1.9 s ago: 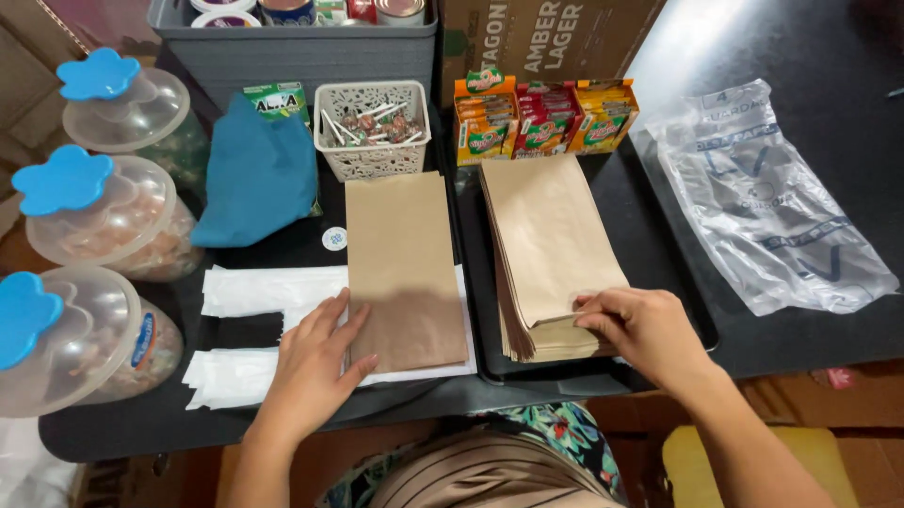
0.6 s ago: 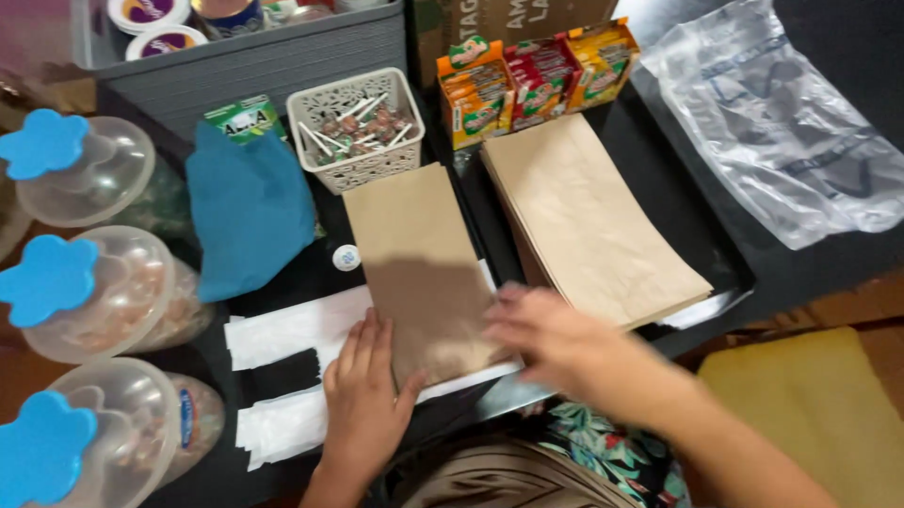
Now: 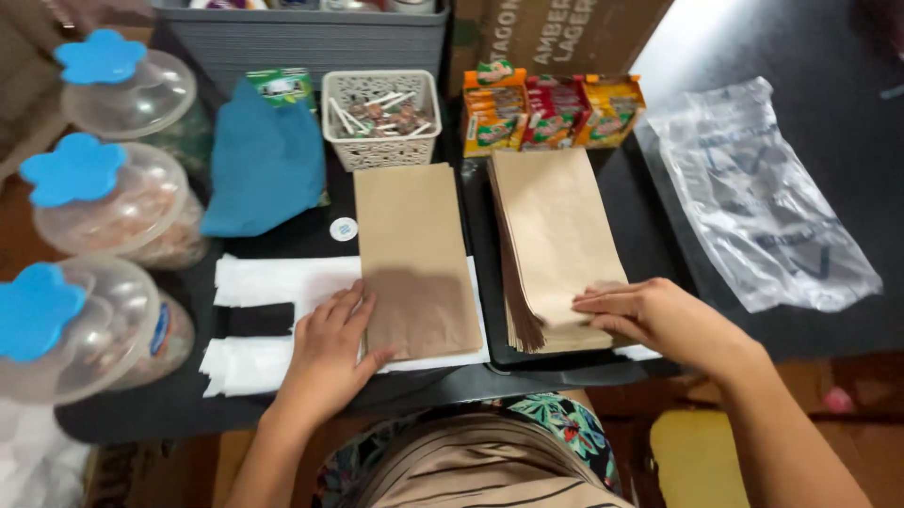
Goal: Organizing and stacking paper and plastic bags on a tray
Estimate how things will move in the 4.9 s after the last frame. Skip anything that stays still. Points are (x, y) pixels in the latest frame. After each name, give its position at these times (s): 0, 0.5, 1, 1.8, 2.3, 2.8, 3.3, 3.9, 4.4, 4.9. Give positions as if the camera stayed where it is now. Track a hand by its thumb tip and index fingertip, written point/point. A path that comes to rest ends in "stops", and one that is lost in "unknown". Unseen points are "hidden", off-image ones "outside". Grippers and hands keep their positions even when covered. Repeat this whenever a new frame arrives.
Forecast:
brown paper bag: (559, 237) (559, 236) (424, 258) (420, 259) (420, 259) hidden hidden hidden hidden hidden
brown paper bag: hidden hidden (572, 245) (561, 239) (556, 233) (445, 234) (420, 256) (420, 256) (420, 256) hidden
brown paper bag: hidden hidden hidden hidden hidden (571, 240) (571, 240) (557, 229) (499, 230) (421, 258)
left hand: (394, 347)/(371, 295) (399, 351)/(376, 298) (358, 335)/(362, 277) (396, 342)/(380, 295) (397, 341)/(382, 295) (386, 345)/(377, 303) (402, 357)/(394, 299) (399, 350)/(399, 309) (394, 353)/(399, 308) (389, 342)/(380, 296)
right hand: (592, 328)/(573, 311) (608, 321)/(587, 316) (417, 343)/(405, 330) (581, 349)/(564, 308) (582, 322)/(589, 315) (461, 343)/(436, 328) (567, 364)/(543, 290) (589, 313)/(584, 307) (523, 333)/(502, 312) (443, 391)/(412, 347)

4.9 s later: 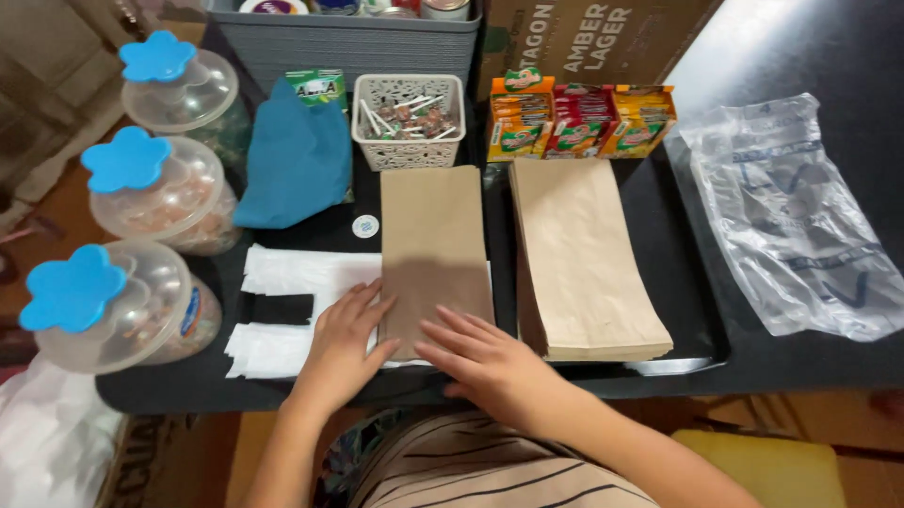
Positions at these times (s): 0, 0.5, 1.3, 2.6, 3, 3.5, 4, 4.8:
brown paper bag: (583, 254) (575, 243) (434, 260) (434, 260) (434, 260) hidden hidden hidden
brown paper bag: hidden hidden (582, 250) (571, 246) (571, 245) (442, 242) (438, 258) (438, 258)
brown paper bag: hidden hidden hidden hidden hidden (570, 247) (570, 247) (571, 226)
left hand: (399, 340)/(393, 296) (395, 340)/(393, 296) (390, 319)/(380, 283) (402, 348)/(392, 298) (401, 347)/(391, 297) (373, 330)/(378, 278) (405, 337)/(387, 282) (411, 351)/(415, 328)
right hand: (445, 393)/(418, 348) (600, 339)/(589, 324) (443, 344)/(416, 336) (595, 352)/(579, 334) (604, 342)/(587, 329) (450, 332)/(431, 327) (536, 361)/(521, 272) (635, 304)/(612, 286)

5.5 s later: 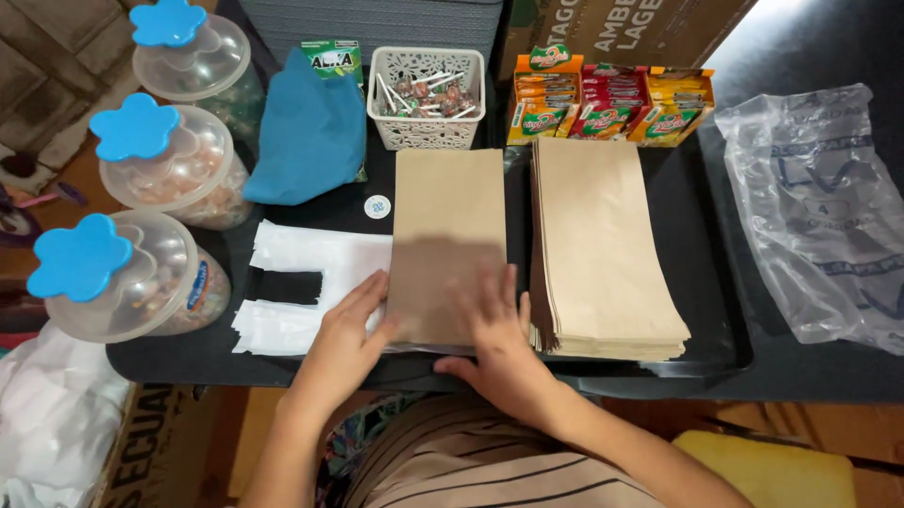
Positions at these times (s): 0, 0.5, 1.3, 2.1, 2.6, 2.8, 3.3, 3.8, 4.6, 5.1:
brown paper bag: (603, 240) (603, 240) (603, 231) (448, 246) (453, 237) (453, 237) hidden hidden hidden hidden
brown paper bag: hidden hidden hidden (596, 238) (598, 227) (600, 219) (447, 241) stops
left hand: (401, 315)/(385, 273) (418, 327)/(390, 263) (560, 300)/(558, 308) (399, 314)/(425, 304) (577, 320)/(567, 304) (564, 297)/(569, 298) (379, 337)/(427, 306) (573, 347)/(572, 303) (559, 318)/(543, 322) (550, 323)/(541, 329)
right hand: (442, 366)/(452, 280) (498, 361)/(508, 271) (631, 342)/(661, 265) (628, 340)/(638, 276) (627, 345)/(654, 266) (631, 338)/(668, 258) (632, 330)/(640, 276) (619, 346)/(652, 264) (624, 338)/(650, 278) (622, 338)/(650, 279)

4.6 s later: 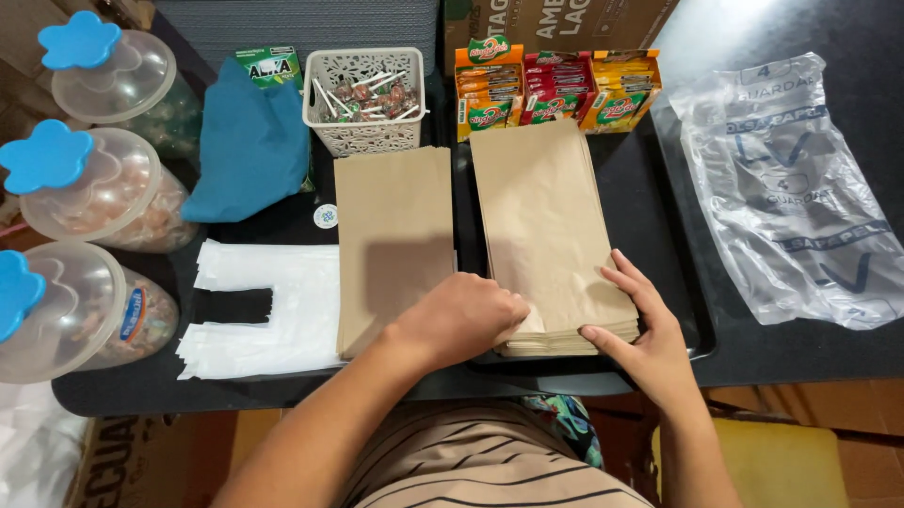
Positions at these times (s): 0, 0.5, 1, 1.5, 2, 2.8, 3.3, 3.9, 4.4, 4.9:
brown paper bag: (544, 226) (544, 227) (545, 213) (392, 256) (395, 258) (397, 260) hidden hidden hidden hidden
brown paper bag: hidden hidden hidden (543, 228) (543, 228) (538, 208) (395, 262) (402, 253) stops
left hand: (514, 318)/(498, 323) (506, 323)/(497, 330) (518, 293)/(524, 288) (331, 350)/(344, 347) (328, 362)/(357, 345) (374, 337)/(346, 283) (344, 296)/(335, 258) (370, 222)/(335, 188) (362, 350)/(365, 297) (382, 361)/(364, 302)
right hand: (580, 333)/(603, 269) (579, 333)/(603, 271) (589, 325)/(621, 257) (592, 319)/(596, 267) (592, 321)/(588, 285) (627, 277)/(596, 265) (404, 404)/(399, 309) (400, 217)/(467, 190) (420, 309)/(430, 244) (577, 329)/(542, 289)

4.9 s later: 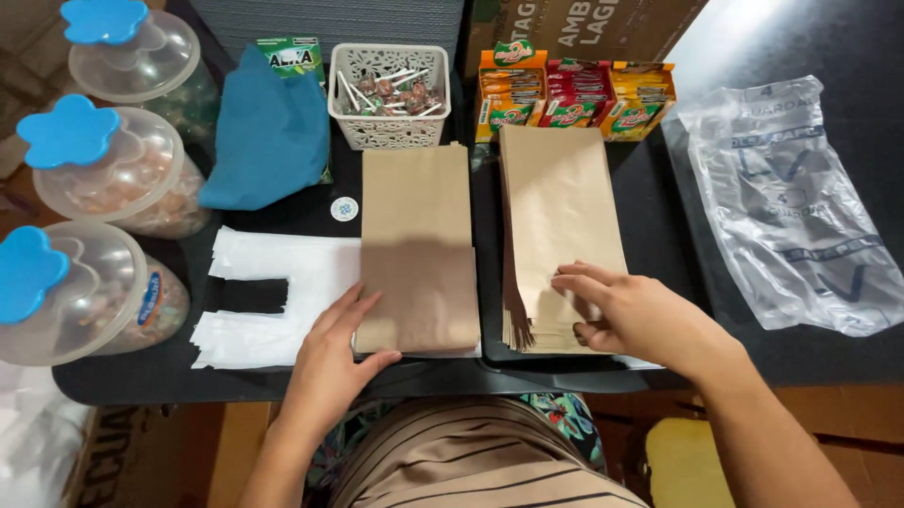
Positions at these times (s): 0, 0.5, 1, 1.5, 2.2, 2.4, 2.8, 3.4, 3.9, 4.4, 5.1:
brown paper bag: (562, 223) (561, 225) (529, 207) (409, 250) (417, 251) (417, 251) (417, 251) hidden hidden hidden hidden
brown paper bag: hidden hidden hidden (565, 229) (561, 221) (561, 224) (560, 216) (417, 251) stops
left hand: (396, 354)/(379, 294) (396, 354)/(378, 295) (391, 354)/(370, 293) (381, 357)/(375, 288) (386, 356)/(393, 324) (378, 356)/(396, 329) (389, 354)/(388, 309) (396, 363)/(346, 263) (389, 348)/(387, 313) stops
right hand: (590, 326)/(557, 287) (588, 317)/(557, 277) (587, 294)/(556, 261) (424, 346)/(403, 313) (578, 327)/(568, 301) (582, 319)/(571, 291) (593, 304)/(571, 293) (434, 352)/(401, 321) (565, 331)/(559, 284) (566, 326)/(558, 291) (550, 327)/(548, 291)

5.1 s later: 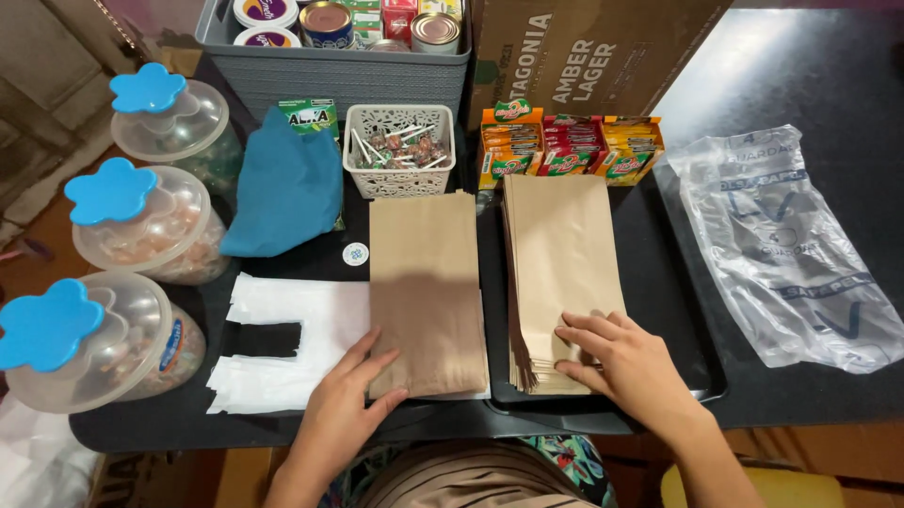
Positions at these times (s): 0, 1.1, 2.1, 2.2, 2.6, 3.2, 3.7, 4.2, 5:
brown paper bag: (564, 267) (564, 260) (566, 261) (565, 259) (565, 259) (568, 261) (525, 242) (426, 291) (426, 291)
left hand: (404, 392)/(397, 351) (404, 392)/(396, 350) (406, 391)/(396, 351) (406, 392)/(396, 351) (406, 391)/(395, 348) (408, 399)/(396, 342) (403, 399)/(381, 327) (409, 392)/(397, 347) (408, 392)/(396, 348)
right hand: (558, 369)/(555, 332) (578, 360)/(560, 345) (587, 342)/(579, 342) (595, 340)/(588, 342) (593, 337)/(589, 339) (585, 355)/(591, 351) (560, 341)/(531, 314) (457, 413)/(433, 376) (569, 349)/(554, 337)

